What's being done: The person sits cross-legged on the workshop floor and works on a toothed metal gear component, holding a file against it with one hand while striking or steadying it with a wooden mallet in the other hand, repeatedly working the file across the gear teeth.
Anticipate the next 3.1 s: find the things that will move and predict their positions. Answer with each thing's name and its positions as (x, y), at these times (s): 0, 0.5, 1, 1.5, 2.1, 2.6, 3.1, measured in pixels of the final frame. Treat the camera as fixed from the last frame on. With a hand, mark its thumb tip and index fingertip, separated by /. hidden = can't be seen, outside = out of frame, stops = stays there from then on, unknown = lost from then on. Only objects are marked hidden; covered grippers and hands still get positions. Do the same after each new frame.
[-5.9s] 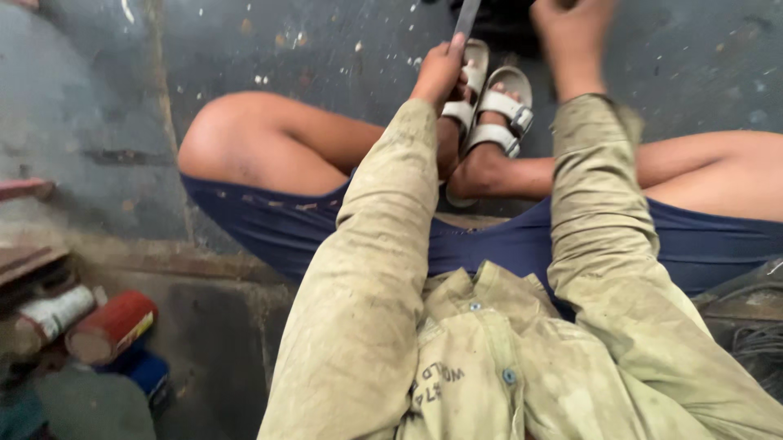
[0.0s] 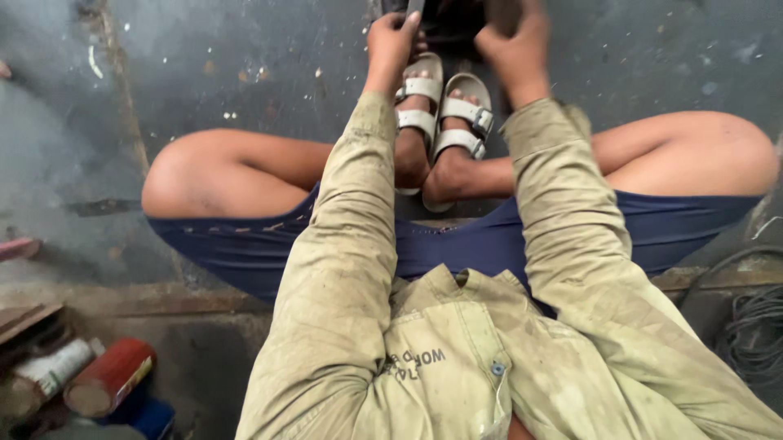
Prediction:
wooden-handled hammer: (504, 17) (510, 22) (501, 24) (539, 1) (516, 33) outside (531, 16)
flat metal file: (415, 7) (393, 2) outside outside hidden hidden hidden
left hand: (420, 5)/(422, 14) outside outside outside outside unknown
right hand: (500, 20)/outside (499, 39)/(510, 20) (491, 46)/(500, 32) (509, 9)/outside (499, 49)/(512, 31) outside (512, 41)/(541, 4)

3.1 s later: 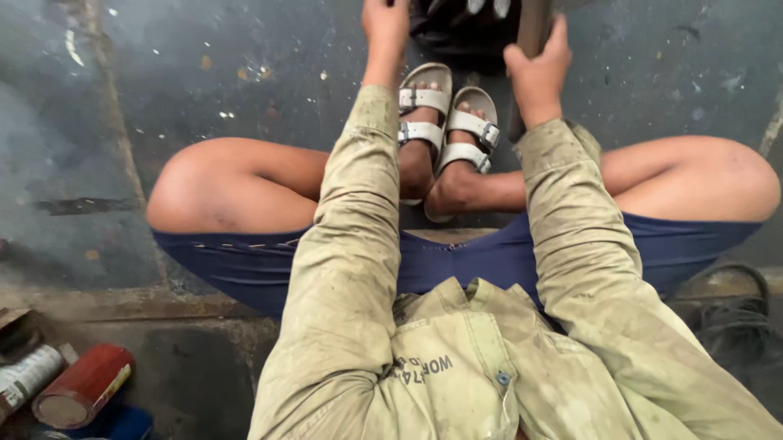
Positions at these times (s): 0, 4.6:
wooden-handled hammer: (532, 31) (483, 61)
right hand: (512, 53)/(542, 19) (470, 103)/(485, 81)

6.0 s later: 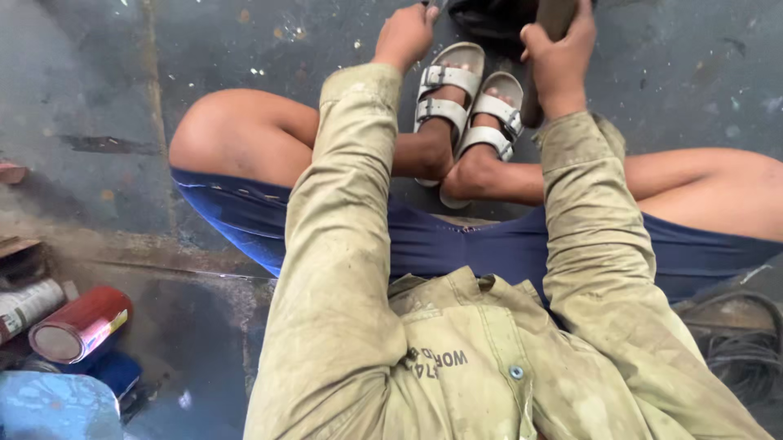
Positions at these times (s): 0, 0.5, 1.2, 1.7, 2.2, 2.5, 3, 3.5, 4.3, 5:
wooden-handled hammer: (553, 22) (557, 39) (556, 13) (549, 35) (596, 3) (561, 22) (537, 44) (536, 49) (537, 81) (543, 38)
flat metal file: (436, 5) outside outside outside outside (412, 7) hidden hidden hidden (398, 12)
left hand: (435, 2)/(424, 11) outside/(424, 4) outside/(410, 16) outside/(408, 8) outside/(400, 10) (420, 1)/(393, 16) (410, 2)/(386, 14) stops
right hand: (534, 28)/(553, 3) (538, 57)/(554, 36) (536, 27)/outside (526, 60)/(541, 51) outside (542, 19)/(566, 3) (522, 48)/(541, 30) (519, 44)/(543, 30) (568, 42)/(533, 57) (524, 29)/(557, 20)

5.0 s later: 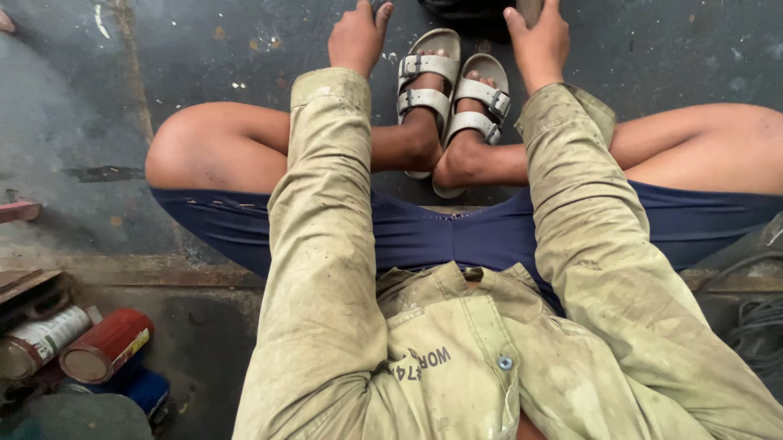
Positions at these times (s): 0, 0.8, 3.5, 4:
wooden-handled hammer: (529, 12) (509, 43) (544, 13) (549, 44)
left hand: outside/(367, 9) (405, 1)/(388, 3) unknown
right hand: (507, 5)/outside outside/(506, 2) (519, 11)/outside (533, 4)/(546, 1)

